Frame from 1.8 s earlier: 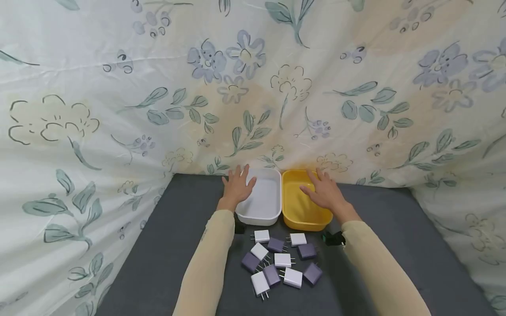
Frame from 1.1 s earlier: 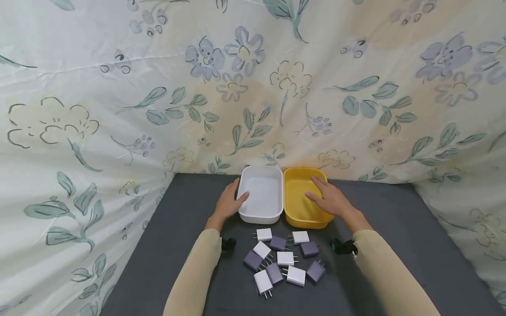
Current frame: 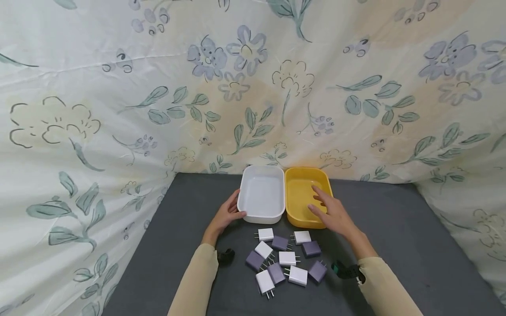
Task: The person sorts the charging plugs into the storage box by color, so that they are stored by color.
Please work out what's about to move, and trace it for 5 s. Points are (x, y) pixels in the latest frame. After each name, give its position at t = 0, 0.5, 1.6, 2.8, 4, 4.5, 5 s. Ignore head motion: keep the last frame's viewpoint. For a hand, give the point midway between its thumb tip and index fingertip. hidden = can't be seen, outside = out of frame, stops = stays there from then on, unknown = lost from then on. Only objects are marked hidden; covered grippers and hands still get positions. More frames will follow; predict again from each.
purple charging plug: (311, 248) (311, 248) (311, 248) (312, 248) (304, 222) (300, 211) (299, 202)
right hand: (312, 196) (316, 212) (317, 243) (319, 247) (312, 221) (308, 210) (307, 203)

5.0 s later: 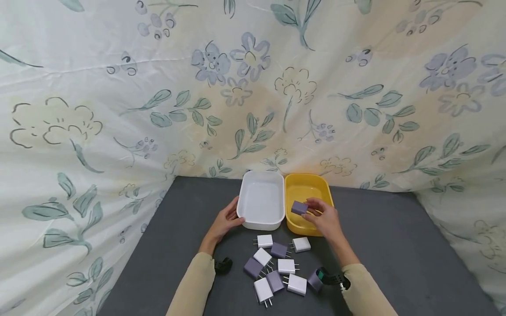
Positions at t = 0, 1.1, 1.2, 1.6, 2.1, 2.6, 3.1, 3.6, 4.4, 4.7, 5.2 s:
purple charging plug: (299, 208) (302, 219) stops
right hand: (307, 209) (308, 203) (308, 203) (308, 206) (303, 217) (295, 228) (287, 239) (282, 248) (279, 250) (279, 249) (283, 242)

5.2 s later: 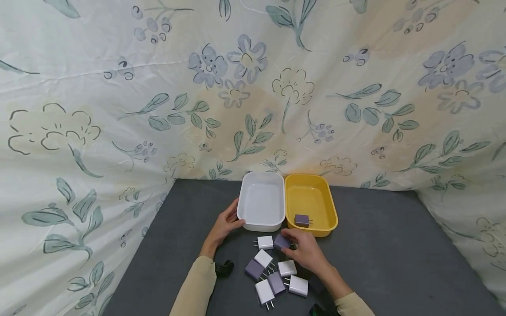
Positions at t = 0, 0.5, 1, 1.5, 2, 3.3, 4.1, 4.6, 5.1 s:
purple charging plug: (282, 242) (285, 237) (291, 229) (301, 221) (314, 215) (319, 222) stops
right hand: (284, 243) (287, 237) (293, 230) (304, 221) (317, 215) (325, 211) (318, 218) (316, 223) (309, 230)

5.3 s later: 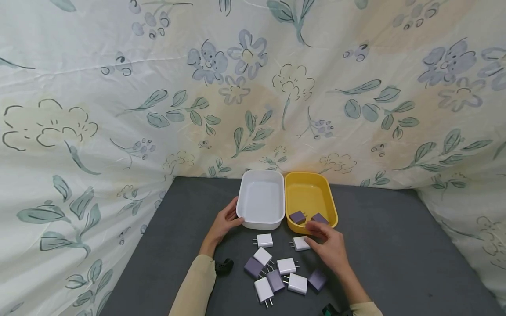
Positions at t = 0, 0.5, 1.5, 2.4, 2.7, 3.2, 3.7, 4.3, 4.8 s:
white charging plug: (301, 243) (301, 243) (301, 244) (300, 245) (299, 245) (297, 243) (293, 239) (285, 233) (280, 223)
right hand: (307, 233) (307, 239) (308, 243) (307, 245) (306, 245) (304, 245) (300, 240) (293, 233) (288, 224)

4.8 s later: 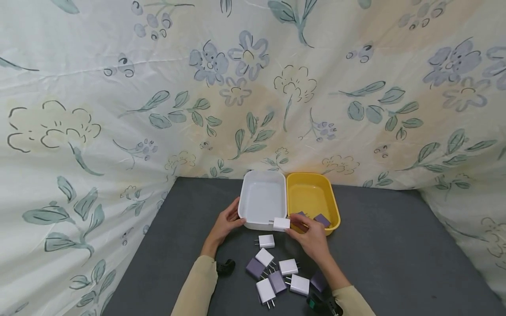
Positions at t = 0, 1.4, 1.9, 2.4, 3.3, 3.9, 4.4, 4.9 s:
white charging plug: (281, 224) (276, 216) (268, 213) stops
right hand: (289, 225) (283, 214) (290, 216) (286, 222) (273, 237) (272, 241) stops

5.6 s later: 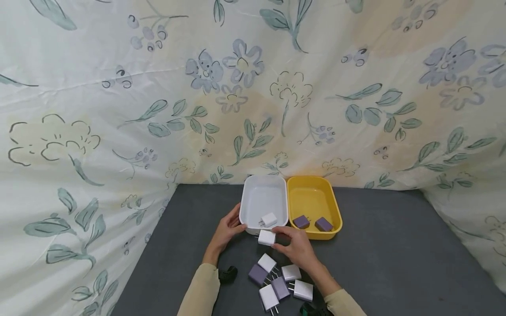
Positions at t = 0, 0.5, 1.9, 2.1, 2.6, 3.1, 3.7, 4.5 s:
white charging plug: (266, 237) (269, 226) (275, 222) stops
right hand: (273, 240) (275, 230) (279, 220) (278, 225) (274, 237) (267, 250) (266, 260) (272, 257)

